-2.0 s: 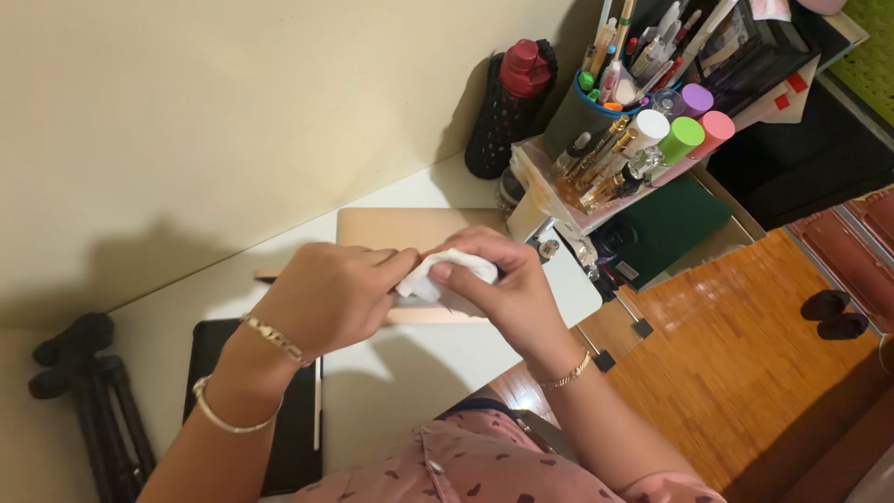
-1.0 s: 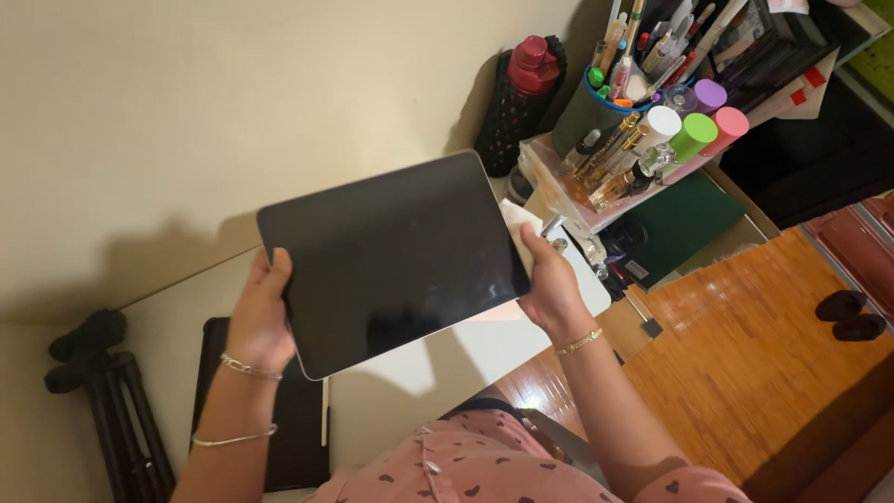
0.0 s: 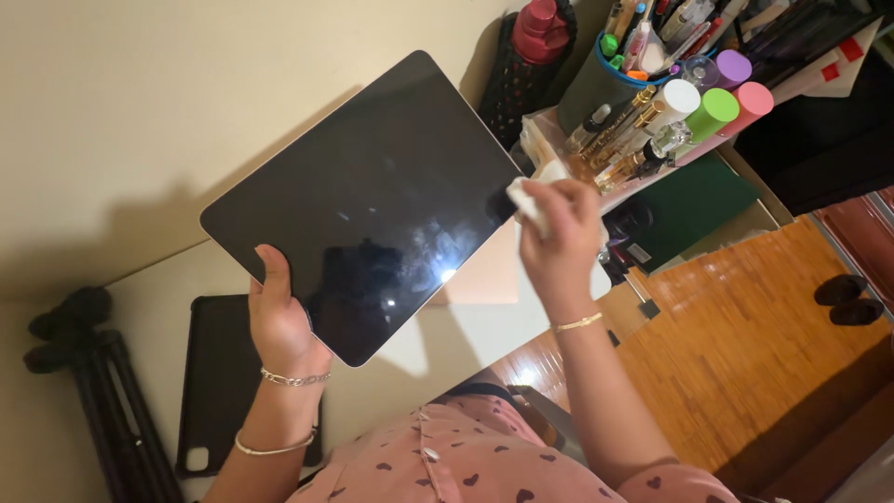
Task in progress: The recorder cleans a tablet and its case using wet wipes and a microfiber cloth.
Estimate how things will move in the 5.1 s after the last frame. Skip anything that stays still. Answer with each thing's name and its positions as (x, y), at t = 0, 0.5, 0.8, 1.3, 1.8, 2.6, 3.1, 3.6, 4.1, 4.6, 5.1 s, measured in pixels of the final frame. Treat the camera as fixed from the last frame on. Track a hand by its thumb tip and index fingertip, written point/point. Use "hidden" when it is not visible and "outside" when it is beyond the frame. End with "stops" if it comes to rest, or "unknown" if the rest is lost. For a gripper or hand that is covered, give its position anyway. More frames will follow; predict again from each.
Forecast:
black-screen tablet: (366, 207) (360, 206) (358, 199) (359, 207) (369, 210) (369, 214) (375, 223) (402, 239) (402, 247) (394, 252) (420, 257)
white wet wipe: (531, 203) (523, 211) (467, 246) (504, 206) (513, 191) (499, 188) (458, 240) (415, 289) (402, 309) (472, 206) (320, 245)
left hand: (261, 246)/(293, 212) (257, 256)/(285, 221) (259, 253)/(284, 215) (264, 253)/(287, 219) (269, 256)/(292, 222) (270, 262)/(298, 229) (272, 261)/(293, 228) (312, 260)/(331, 239) (299, 264)/(325, 245) (302, 267)/(325, 254) (310, 272)/(354, 270)
right hand: (535, 217)/(535, 191) (517, 248)/(501, 202) (471, 293)/(440, 251) (506, 242)/(483, 203) (477, 237)/(471, 201) (484, 237)/(494, 178) (481, 255)/(471, 246) (427, 293)/(412, 231) (442, 309)/(413, 294) (480, 252)/(456, 232) (364, 294)/(324, 258)

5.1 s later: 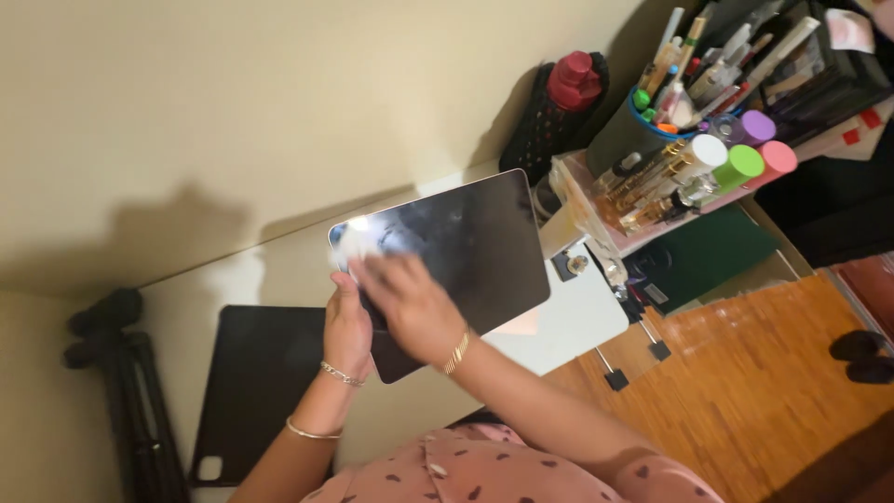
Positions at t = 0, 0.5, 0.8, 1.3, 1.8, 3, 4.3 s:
black-screen tablet: (441, 268) (440, 264) (429, 265) (419, 262) (385, 250) (413, 281) hidden
white wet wipe: (352, 247) (332, 251) (464, 184) (345, 238) (495, 203) (582, 308) (685, 364)
left hand: (337, 274)/(377, 276) (328, 285)/(371, 267) (347, 277)/(370, 289) (323, 277)/(359, 262) (272, 275)/(317, 245) (343, 258)/(369, 264) unknown
right hand: (388, 299)/(355, 260) (346, 298)/(333, 255) (470, 223)/(455, 175) (368, 284)/(343, 247) (499, 247)/(478, 217) (596, 309)/(610, 306) outside

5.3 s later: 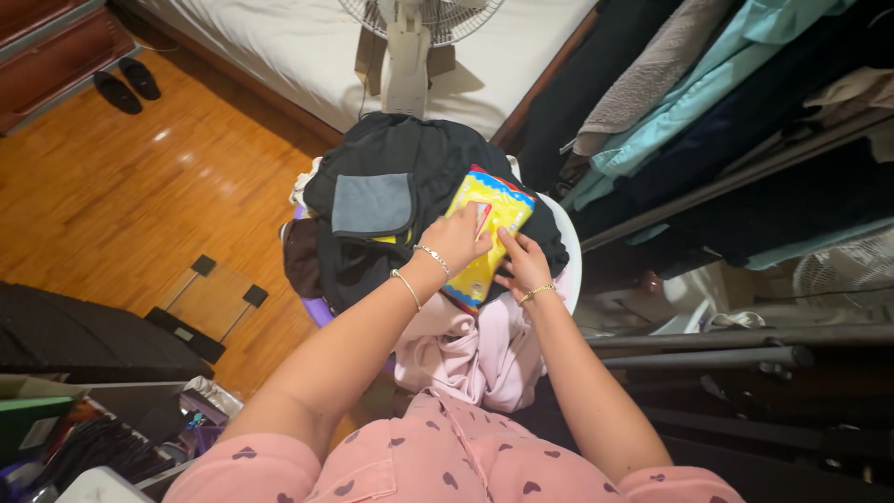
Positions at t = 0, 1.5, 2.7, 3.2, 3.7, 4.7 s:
yellow wet wipes pack: (483, 235) (262, 412) outside outside outside outside
left hand: (487, 240)/(470, 209) (283, 423)/(276, 393) outside outside outside outside
right hand: (505, 228)/(503, 234) (285, 331)/(286, 315) outside outside outside outside

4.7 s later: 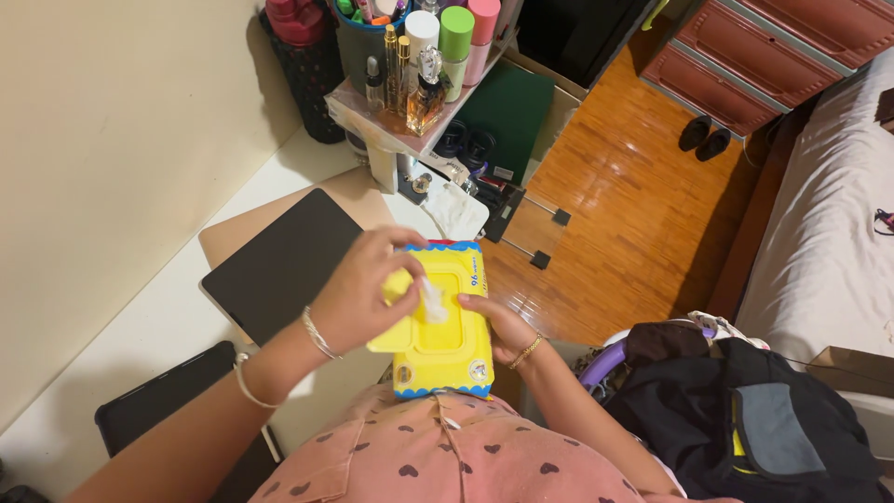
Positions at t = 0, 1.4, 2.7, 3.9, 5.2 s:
yellow wet wipes pack: (440, 319) (450, 295) (456, 283) (473, 252) (504, 278)
white wet wipe: (433, 300) (440, 292) (430, 298) hidden (412, 332)
left hand: (420, 293)/(417, 289) (449, 324)/(438, 293) (412, 309)/(444, 279) (461, 331)/(455, 258) (511, 291)/(479, 274)
right hand: (460, 302)/(440, 298) (465, 274)/(459, 259) (476, 259)/(469, 245) (492, 233)/(496, 211) (539, 266)/(525, 247)

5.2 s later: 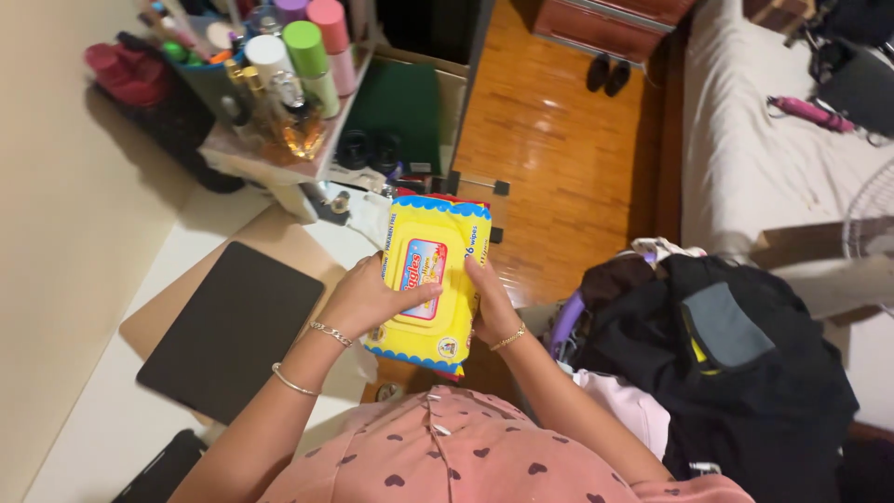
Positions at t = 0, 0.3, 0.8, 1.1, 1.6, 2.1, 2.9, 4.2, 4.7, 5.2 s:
black-screen tablet: (232, 331) (232, 331) (232, 331) (232, 331) (232, 331) (232, 331) (232, 331) (257, 311) (259, 306) (259, 315)
yellow wet wipes pack: (430, 284) (486, 278) (704, 354) (769, 432) (765, 435) hidden hidden hidden hidden hidden
white wet wipe: (365, 363) (404, 346) (519, 320) (551, 309) (526, 276) (304, 292) (232, 299) (199, 297) (212, 305) (233, 245)
left hand: (441, 294)/(412, 286) (492, 295)/(449, 262) (557, 280)/(550, 251) (589, 257)/(585, 255) (519, 237)/(520, 246) (277, 270)/(282, 268) (197, 353)/(203, 350) (263, 392)/(273, 395) (286, 363)/(276, 367) (288, 367)/(283, 372)
right hand: (465, 260)/(451, 244) (496, 276)/(500, 252) (726, 367)/(718, 345) (802, 441)/(794, 430) (666, 311)/(723, 297) (357, 276)/(350, 284) (276, 248)/(265, 250) (227, 280)/(193, 279) (235, 320)/(198, 323) (253, 272)/(212, 261)

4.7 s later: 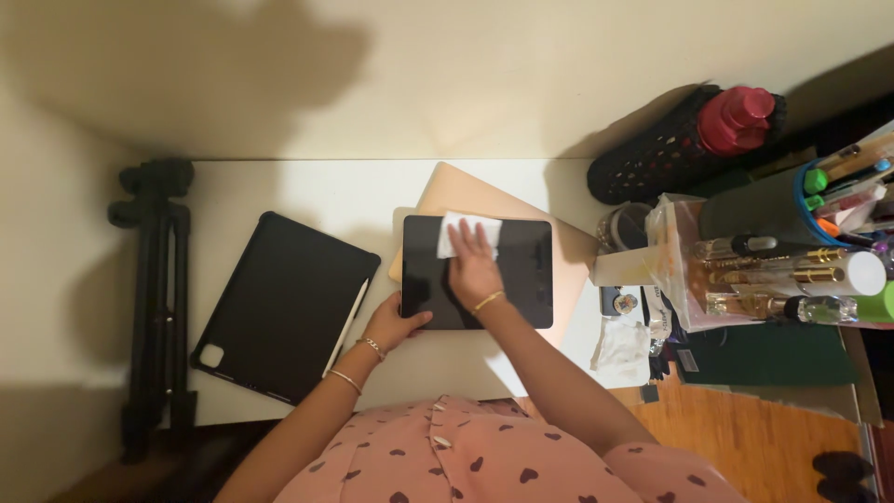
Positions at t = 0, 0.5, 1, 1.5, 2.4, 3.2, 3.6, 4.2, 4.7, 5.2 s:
white wet wipe: (468, 235) (527, 229) (437, 239) (445, 236) (516, 302) (520, 303) (522, 292) (522, 275) (450, 269) (397, 273)
left hand: (430, 315)/(420, 300) (424, 313)/(415, 305) (427, 316)/(419, 308) (428, 320)/(418, 310) (404, 307)/(418, 311) (400, 305)/(420, 313) stops
right hand: (460, 260)/(449, 229) (506, 253)/(507, 215) (433, 267)/(422, 234) (439, 261)/(437, 226) (500, 331)/(494, 296) (496, 328)/(504, 294) (499, 317)/(501, 282) (497, 291)/(503, 261) (447, 296)/(439, 266) (406, 294)/(391, 261)

